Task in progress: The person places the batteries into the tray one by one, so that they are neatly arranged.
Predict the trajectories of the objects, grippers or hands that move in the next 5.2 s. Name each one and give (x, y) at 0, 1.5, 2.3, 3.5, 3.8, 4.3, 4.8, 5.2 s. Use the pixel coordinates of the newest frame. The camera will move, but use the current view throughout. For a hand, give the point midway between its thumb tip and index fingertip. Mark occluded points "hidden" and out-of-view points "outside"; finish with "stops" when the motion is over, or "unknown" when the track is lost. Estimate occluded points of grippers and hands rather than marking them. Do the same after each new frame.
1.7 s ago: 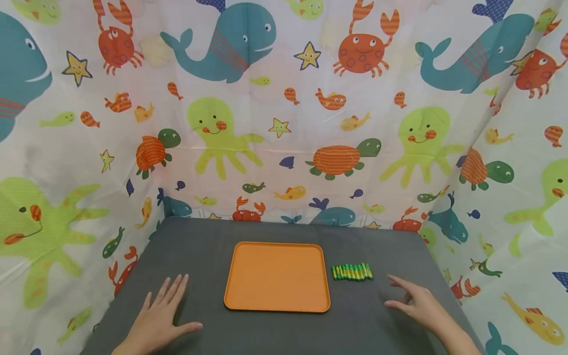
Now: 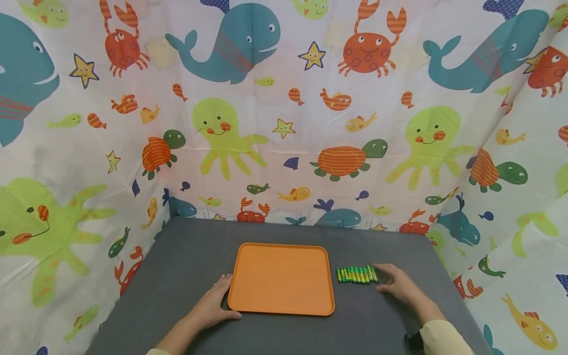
green and yellow battery: (374, 274) (377, 265) (358, 259) (318, 254) (304, 254) (289, 254) (280, 257) (273, 259)
right hand: (374, 275) (376, 265) (358, 258) (318, 254) (305, 255) (290, 254) (281, 257) (275, 259)

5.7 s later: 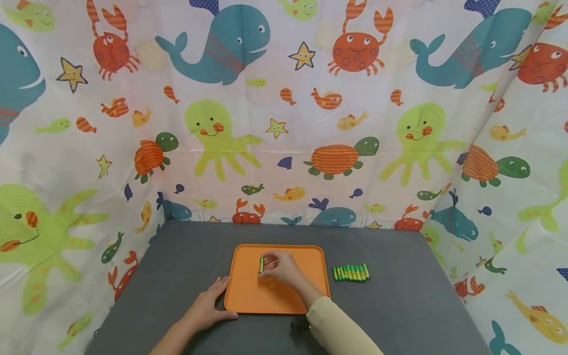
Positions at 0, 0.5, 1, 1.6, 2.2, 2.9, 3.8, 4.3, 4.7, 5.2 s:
right hand: (263, 264) (260, 271) (260, 271) (261, 267) (260, 258) (274, 256) (300, 258) (316, 257) (330, 257) (347, 257)

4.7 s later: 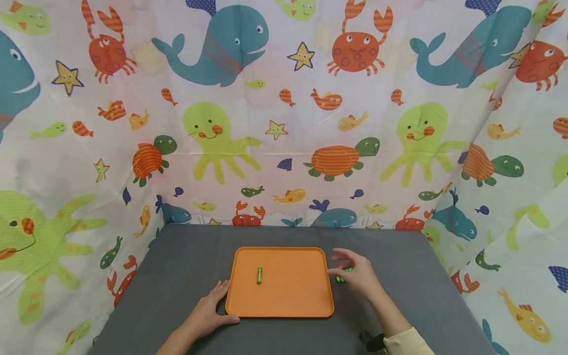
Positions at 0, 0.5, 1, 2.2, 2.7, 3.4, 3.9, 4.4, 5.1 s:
green and yellow battery: (368, 273) (368, 273) (368, 273) (368, 273) (371, 275) (364, 267) (353, 262) (340, 259) (324, 255)
right hand: (331, 260) (348, 259) (358, 263) (369, 275) (370, 275) (365, 266) (353, 262) (340, 258) (324, 253)

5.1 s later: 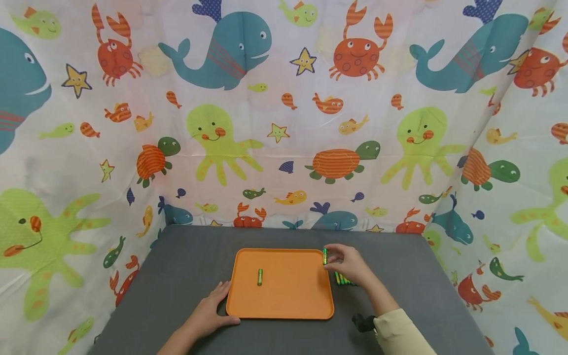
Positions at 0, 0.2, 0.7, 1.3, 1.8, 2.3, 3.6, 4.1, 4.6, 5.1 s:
green and yellow battery: (325, 256) (319, 255) (305, 254) (292, 255) (283, 258) (272, 264) (264, 276) stops
right hand: (325, 255) (319, 255) (305, 253) (293, 255) (283, 257) (273, 264) (265, 276) (268, 271) (272, 262) (280, 254)

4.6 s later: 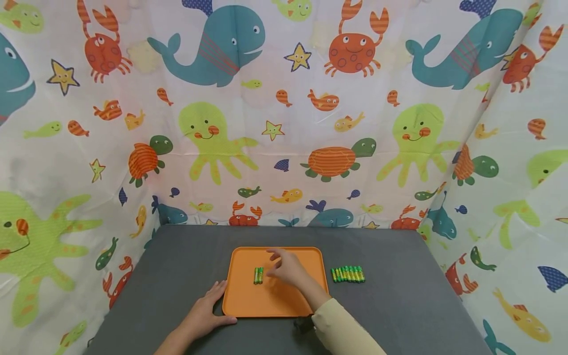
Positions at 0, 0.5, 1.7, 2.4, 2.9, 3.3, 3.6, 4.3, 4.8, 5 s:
right hand: (268, 261) (276, 253) (320, 246) (347, 255) (363, 270) (361, 274) (361, 275) (365, 273) (363, 267) (360, 266)

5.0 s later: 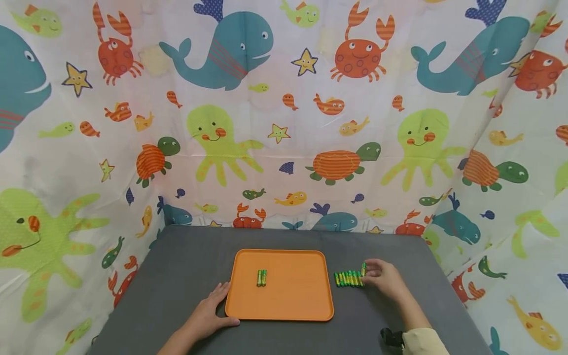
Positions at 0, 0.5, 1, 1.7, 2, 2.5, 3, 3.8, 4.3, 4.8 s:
green and yellow battery: (363, 269) (352, 262) (338, 255) (318, 253) (309, 254) (290, 263) (278, 269) (269, 276) stops
right hand: (363, 269) (352, 262) (338, 254) (318, 253) (309, 255) (290, 263) (279, 269) (269, 275) (268, 274) (278, 268)

